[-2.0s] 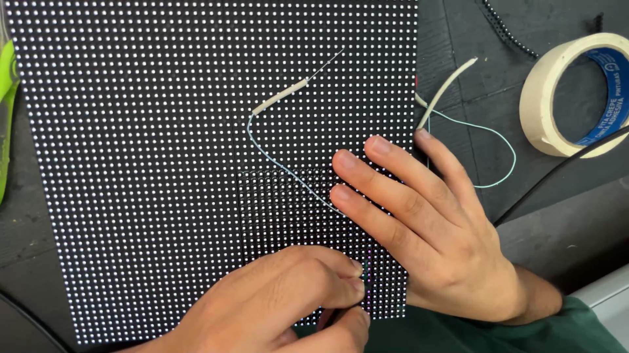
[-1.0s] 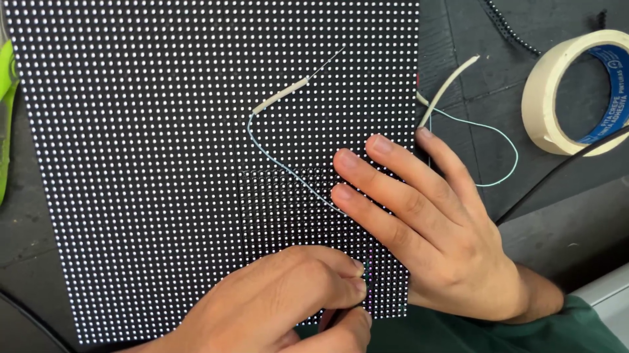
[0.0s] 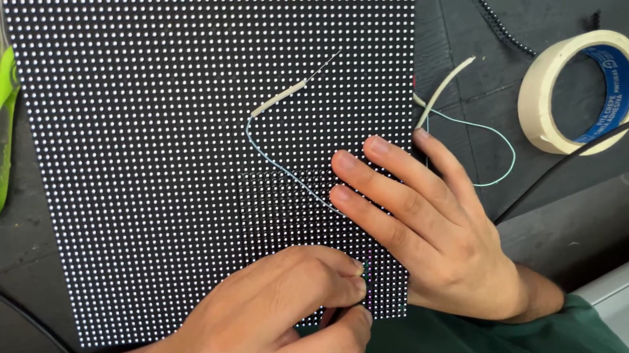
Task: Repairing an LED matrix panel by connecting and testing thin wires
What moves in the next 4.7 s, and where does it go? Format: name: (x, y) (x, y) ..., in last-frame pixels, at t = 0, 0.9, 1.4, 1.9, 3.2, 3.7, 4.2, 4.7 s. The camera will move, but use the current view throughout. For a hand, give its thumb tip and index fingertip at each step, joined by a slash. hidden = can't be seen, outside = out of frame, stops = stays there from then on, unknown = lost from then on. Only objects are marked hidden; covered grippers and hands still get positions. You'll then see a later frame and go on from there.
left hand: (360, 307)/(353, 296) (363, 308)/(350, 302) (357, 310)/(349, 296) (357, 306)/(350, 295) (356, 305)/(349, 298) (357, 312)/(353, 297) (359, 306)/(354, 295) (345, 295)/(363, 302)
right hand: (368, 247)/(338, 192) (375, 239)/(341, 189) (370, 243)/(341, 188) (370, 243)/(341, 188) (375, 243)/(341, 189) (376, 240)/(343, 190) (370, 243)/(342, 189) (358, 262)/(338, 190)

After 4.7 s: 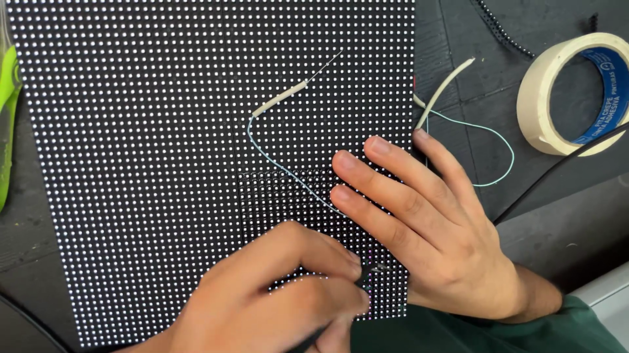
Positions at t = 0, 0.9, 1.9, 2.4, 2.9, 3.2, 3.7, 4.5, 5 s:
black curved tweezers: (329, 322) (354, 288) (370, 281) (370, 284) (368, 287) (380, 281) (375, 283) (371, 284) (364, 287)
left hand: (344, 294)/(361, 300) (345, 279)/(379, 283) (370, 287)/(387, 271) (373, 286)/(385, 275) (369, 283)/(368, 265) (379, 281)/(393, 266) (378, 282)/(377, 257) (370, 284)/(375, 261) (366, 289)/(361, 263)
right hand: (357, 261)/(336, 191) (410, 214)/(355, 184) (427, 196)/(391, 171) (431, 199)/(393, 169) (429, 197)/(394, 167) (429, 199)/(394, 169) (428, 199)/(392, 169) (424, 198)/(389, 172) (428, 198)/(387, 172)

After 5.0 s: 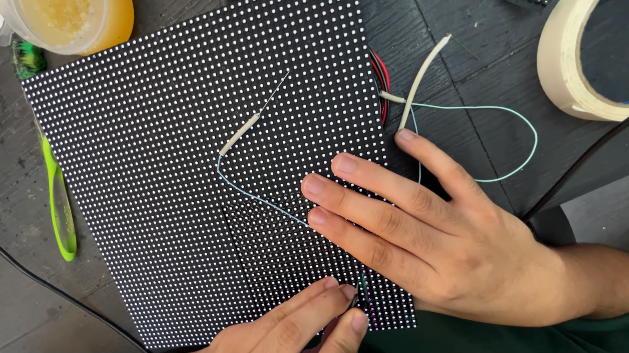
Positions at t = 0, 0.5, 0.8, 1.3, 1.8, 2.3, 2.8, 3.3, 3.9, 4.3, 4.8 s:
left hand: (349, 313)/(346, 284) (349, 310)/(347, 284) (348, 314)/(345, 283) (349, 316)/(352, 291) (345, 321)/(353, 294) (348, 315)/(350, 287) (337, 332)/(348, 313) (343, 330)/(339, 282) (346, 322)/(351, 301) (351, 315)/(356, 300) (350, 313)/(352, 298)

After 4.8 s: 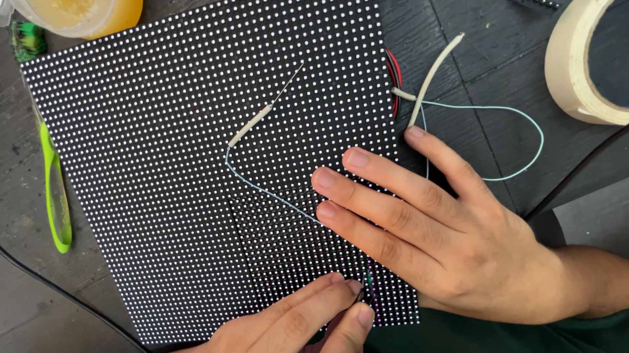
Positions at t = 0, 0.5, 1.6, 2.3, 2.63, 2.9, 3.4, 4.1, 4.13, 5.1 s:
left hand: (358, 306)/(361, 291) (361, 307)/(366, 299) (358, 305)/(352, 284) (353, 308)/(349, 280) (356, 309)/(353, 284) (353, 309)/(353, 285) (352, 314)/(347, 279) (353, 313)/(353, 287) (354, 312)/(352, 285) (354, 311)/(348, 276)

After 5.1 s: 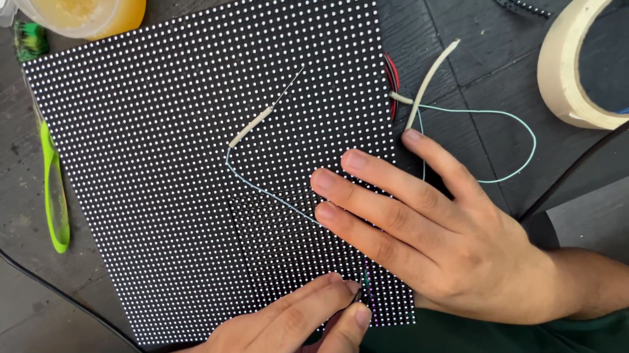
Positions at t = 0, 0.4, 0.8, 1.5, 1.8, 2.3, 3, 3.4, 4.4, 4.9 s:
black curved tweezers: (353, 302) (318, 321) (140, 262) (113, 186) (93, 195) hidden hidden hidden (15, 258) (15, 258)
taped needle probe with thin blue wire: (251, 126) (251, 126) (251, 126) (251, 126) (185, 183) (181, 201) (207, 233) (208, 236) (272, 311) (296, 335)
taped needle probe with thin blue wire: (426, 81) (426, 81) (426, 81) (426, 81) (426, 81) (356, 157) (396, 167) outside outside outside
left hand: (354, 310)/(348, 276) (335, 341)/(344, 298) (253, 300)/(250, 250) (117, 211)/(88, 190) (106, 257)/(130, 240) (83, 270)/(102, 293) (64, 256)/(79, 276) (48, 240)/(75, 276) outside (214, 350)/outside
right hand: (375, 235)/(320, 207) (372, 238)/(316, 210) (375, 247)/(306, 223) outside/(316, 318) (430, 247)/(375, 204) (356, 197)/(331, 186) (380, 212)/(380, 210) unknown

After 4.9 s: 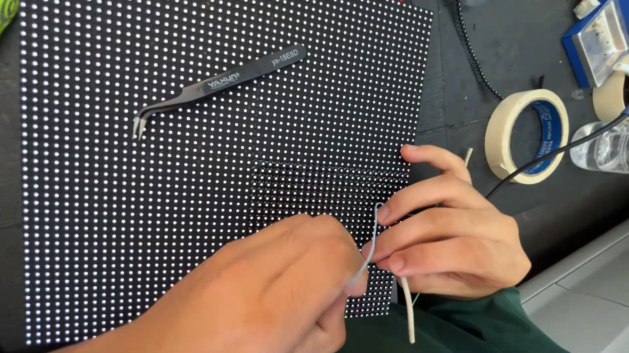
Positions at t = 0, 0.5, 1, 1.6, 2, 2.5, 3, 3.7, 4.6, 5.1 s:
taped needle probe with thin blue wire: (354, 279) (376, 283) (377, 280) (381, 277) (383, 276) (383, 275) (384, 279) stops
left hand: (325, 267)/(335, 300) (339, 263)/(336, 305) (339, 262)/(327, 310) (340, 260)/(337, 305) (353, 254)/(338, 301) (353, 260)/(342, 297) (344, 265)/(341, 309) stops

